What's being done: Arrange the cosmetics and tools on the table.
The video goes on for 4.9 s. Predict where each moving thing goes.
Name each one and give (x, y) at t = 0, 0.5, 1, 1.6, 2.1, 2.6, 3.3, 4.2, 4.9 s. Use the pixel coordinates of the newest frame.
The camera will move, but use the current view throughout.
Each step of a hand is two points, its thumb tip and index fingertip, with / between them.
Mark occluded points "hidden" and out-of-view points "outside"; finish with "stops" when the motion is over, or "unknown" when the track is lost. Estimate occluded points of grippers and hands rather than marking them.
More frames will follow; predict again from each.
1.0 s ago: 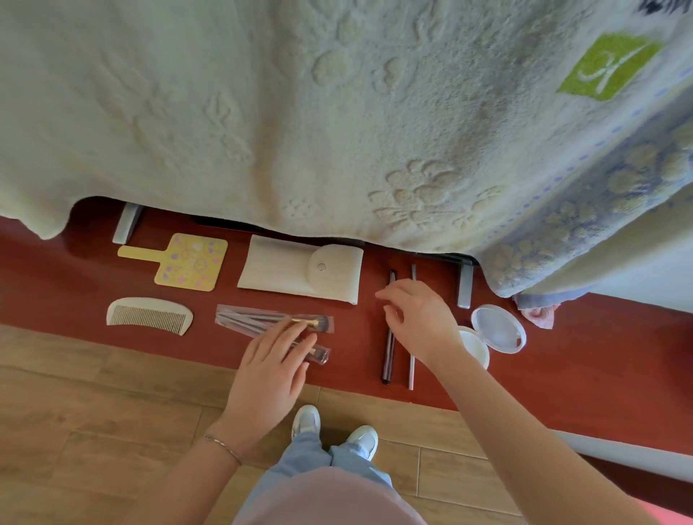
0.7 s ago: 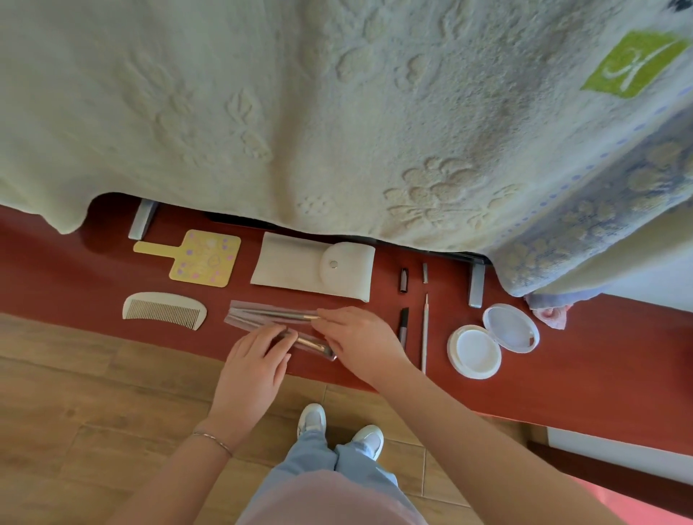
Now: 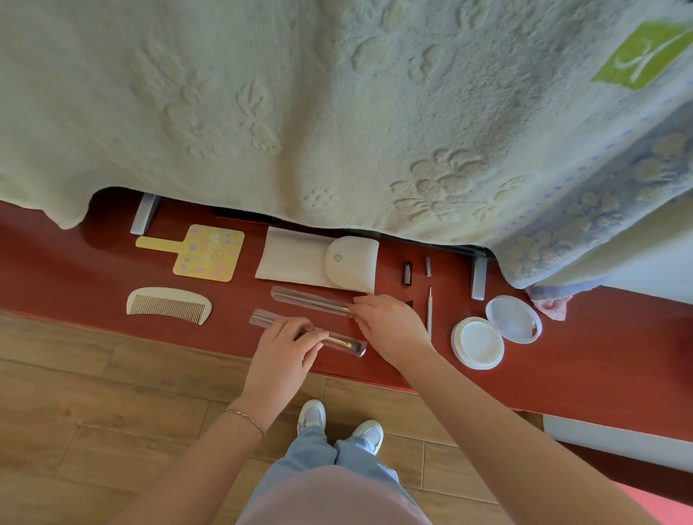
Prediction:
makeup brush in clear sleeve: (324, 305) (319, 310) (326, 312) (326, 312) (327, 312) (318, 313) (315, 318) (307, 317) (307, 317)
makeup brush in clear sleeve: (307, 332) (310, 339) (315, 340) (315, 340) (315, 340) (302, 342) (309, 347) (318, 347) (318, 347)
left hand: (315, 351)/(322, 335) (319, 351)/(327, 338) (294, 288)/(298, 268) (303, 285)/(308, 266) (309, 305)/(315, 289) (313, 351)/(320, 344) (317, 353)/(326, 348) (194, 328)/(201, 312) (177, 335)/(194, 314)
right hand: (361, 317)/(350, 311) (355, 315)/(343, 307) (375, 279)/(356, 254) (377, 307)/(365, 284) (361, 316)/(354, 305) (358, 347)/(344, 333) (350, 342)/(339, 326) (329, 292)/(322, 267) (212, 273)/(210, 241)

